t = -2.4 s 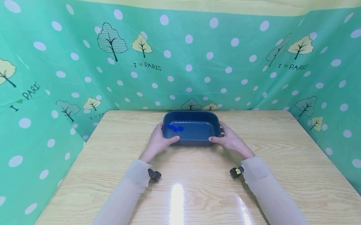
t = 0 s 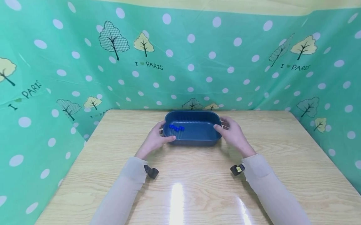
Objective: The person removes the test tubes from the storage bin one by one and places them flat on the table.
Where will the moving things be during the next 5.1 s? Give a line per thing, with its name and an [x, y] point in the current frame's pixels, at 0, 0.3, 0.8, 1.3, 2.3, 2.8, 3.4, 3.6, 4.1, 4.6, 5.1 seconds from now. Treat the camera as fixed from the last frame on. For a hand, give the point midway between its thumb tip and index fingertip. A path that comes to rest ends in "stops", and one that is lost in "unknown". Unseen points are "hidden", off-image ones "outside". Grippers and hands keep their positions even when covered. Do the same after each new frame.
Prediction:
right hand: [216, 120] [213, 120] [206, 121] [199, 123] [190, 125] [188, 127] [182, 126] [181, 127] stops

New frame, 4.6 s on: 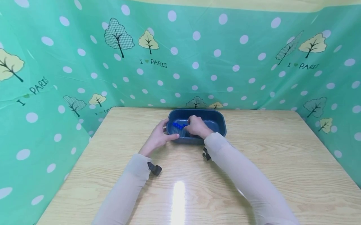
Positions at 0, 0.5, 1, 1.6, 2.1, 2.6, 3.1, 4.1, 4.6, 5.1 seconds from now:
clear test tube with blue cap: [187, 132] [187, 132] [187, 132] [187, 131] [187, 131] [187, 131] [187, 129] [189, 123] [192, 120] [197, 119]
right hand: [184, 126] [184, 128] [184, 129] [185, 130] [185, 129] [185, 129] [184, 126] [185, 121] [188, 119] [193, 117]

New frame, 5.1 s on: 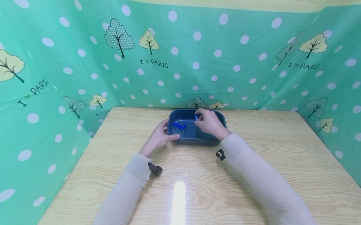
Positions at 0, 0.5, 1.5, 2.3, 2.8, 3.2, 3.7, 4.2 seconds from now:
clear test tube with blue cap: [197, 120] [201, 121] [208, 121] [216, 123] [221, 122] [224, 122] [226, 122] [229, 123]
right hand: [194, 118] [197, 118] [205, 119] [213, 120] [219, 120] [221, 119] [224, 119] [226, 119]

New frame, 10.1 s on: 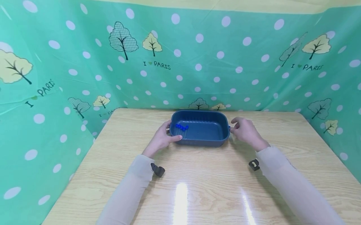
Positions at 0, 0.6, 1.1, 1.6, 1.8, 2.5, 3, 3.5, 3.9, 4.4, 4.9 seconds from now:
right hand: [230, 126] [227, 124] [221, 124] [215, 124] [213, 124] [205, 124] [200, 124] [196, 125] [193, 125] [188, 126] [186, 127]

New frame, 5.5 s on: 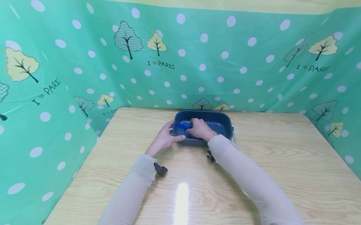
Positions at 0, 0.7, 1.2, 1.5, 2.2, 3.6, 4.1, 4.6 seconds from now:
clear test tube with blue cap: [190, 133] [190, 133] [190, 132] [190, 132] [190, 130] [198, 123] [200, 123] [202, 123]
right hand: [187, 127] [185, 128] [186, 131] [187, 132] [187, 131] [193, 122] [195, 121] [199, 122]

